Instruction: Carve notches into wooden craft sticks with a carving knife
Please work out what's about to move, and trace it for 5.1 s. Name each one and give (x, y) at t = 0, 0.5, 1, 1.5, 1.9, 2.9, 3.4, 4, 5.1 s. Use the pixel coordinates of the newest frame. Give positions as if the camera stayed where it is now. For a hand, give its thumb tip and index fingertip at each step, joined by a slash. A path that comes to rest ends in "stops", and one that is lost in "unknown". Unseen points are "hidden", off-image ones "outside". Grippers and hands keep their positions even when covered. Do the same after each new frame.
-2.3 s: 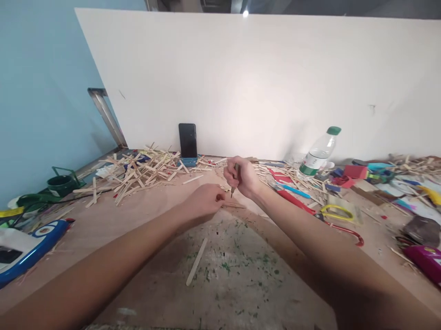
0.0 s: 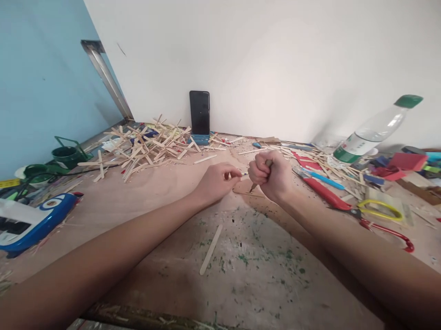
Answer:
left hand: (246, 180)/(242, 172) (248, 194)/(246, 186) (249, 194)/(247, 186) (250, 195)/(248, 186) (251, 195)/(249, 185) (250, 194)/(247, 185) (250, 195)/(247, 186) (250, 194)/(244, 191) (249, 193)/(244, 191)
right hand: (253, 147)/(244, 149) (253, 148)/(244, 150) (253, 147)/(245, 149) (248, 149)/(243, 150) (250, 153)/(246, 151) (256, 144)/(249, 147) (261, 141)/(254, 156) (256, 142)/(261, 169) (259, 152)/(253, 157)

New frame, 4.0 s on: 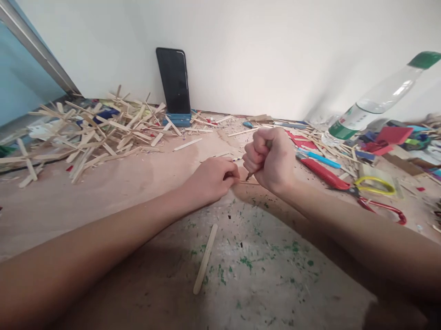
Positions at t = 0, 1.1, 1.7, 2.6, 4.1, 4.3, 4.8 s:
right hand: (256, 117)/(262, 154) (258, 131)/(249, 140) (256, 139)/(249, 151) (251, 132)/(239, 133) (259, 110)/(276, 150) (257, 112)/(277, 148) (255, 114)/(281, 148)

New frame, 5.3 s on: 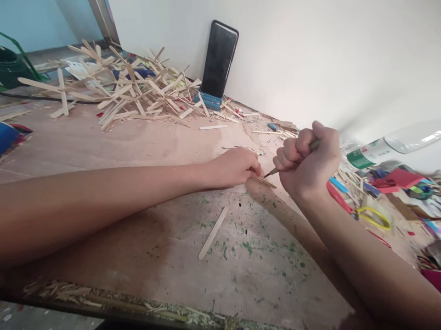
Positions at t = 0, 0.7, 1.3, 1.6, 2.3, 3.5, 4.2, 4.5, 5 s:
wood-handled carving knife: (288, 162) (281, 162) (280, 165) (278, 171) (287, 164) (280, 166) (289, 163) stops
right hand: (300, 117)/(310, 157) (293, 122)/(301, 160) (290, 129)/(299, 163) (304, 120)/(289, 155) (308, 121)/(305, 157) (292, 127)/(277, 145) (308, 118)/(296, 156) (312, 121)/(308, 161) (307, 120)/(307, 160)

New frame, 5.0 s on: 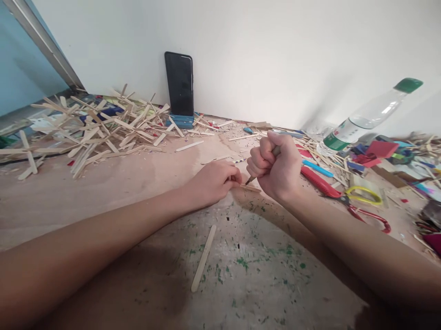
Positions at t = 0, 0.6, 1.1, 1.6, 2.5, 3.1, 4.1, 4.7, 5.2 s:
wood-handled carving knife: (261, 169) (257, 169) (257, 174) (252, 178) (260, 177) (258, 178) (266, 170) (271, 156) (281, 196)
notched wooden craft stick: (247, 189) (247, 188) (250, 194) (249, 194) (249, 195) (249, 194) (247, 189) (250, 194) (250, 220)
left hand: (245, 189)/(240, 182) (247, 189)/(243, 183) (248, 191)/(240, 190) (247, 191)/(239, 190) (236, 189)/(241, 195) (238, 187)/(240, 195) (237, 185)/(238, 191) (237, 186)/(239, 194) (230, 209)/(243, 220)
right hand: (258, 128)/(276, 161) (258, 127)/(276, 157) (255, 132)/(279, 164) (250, 135)/(274, 169) (257, 134)/(277, 168) (255, 135)/(275, 167) (265, 127)/(280, 159) (267, 126)/(284, 159) (266, 193)/(297, 207)

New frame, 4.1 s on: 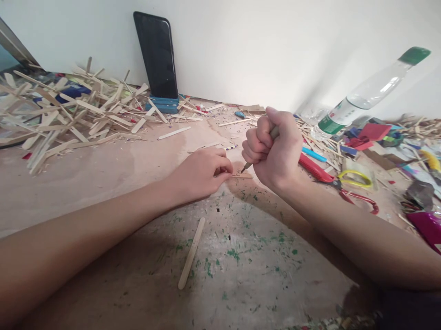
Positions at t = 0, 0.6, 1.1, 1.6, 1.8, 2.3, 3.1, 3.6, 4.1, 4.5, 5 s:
wood-handled carving knife: (258, 153) (263, 139) (274, 184) (280, 207) (282, 199) (296, 206) stops
notched wooden craft stick: (239, 177) (243, 183) (242, 210) (232, 193) (235, 194) (237, 201) (210, 169) (207, 165) (204, 161) (202, 158) (200, 156)
plain wooden craft stick: (192, 253) (192, 253) (192, 253) (192, 253) (192, 253) (192, 253) (192, 253) (192, 253) (190, 233) (195, 208) (217, 171)
left hand: (229, 174)/(231, 180) (229, 174)/(231, 183) (220, 200)/(234, 210) (228, 203)/(222, 209) (231, 211)/(223, 212) (232, 216)/(226, 214) (208, 180)/(204, 182) unknown
right hand: (258, 103)/(275, 142) (259, 101)/(279, 142) (259, 180)/(293, 194) (286, 187)/(278, 194) (292, 188)/(294, 195) (277, 188)/(289, 193) (201, 237)/(197, 237) (205, 215)/(202, 216) (208, 223)/(210, 231) (220, 216)/(211, 215) (223, 183)/(222, 206)

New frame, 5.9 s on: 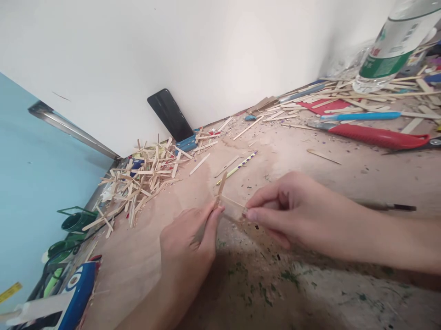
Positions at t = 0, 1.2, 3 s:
wood-handled carving knife: (378, 205) (378, 205) (359, 254)
notched wooden craft stick: (220, 190) (245, 204) (280, 252)
plain wooden craft stick: (234, 204) (228, 197) (277, 188)
left hand: (217, 207)/(226, 207) (223, 219)/(238, 219) (251, 246)/(261, 264)
right hand: (243, 215)/(275, 237) (232, 234)/(253, 244) (394, 251)/(355, 231)

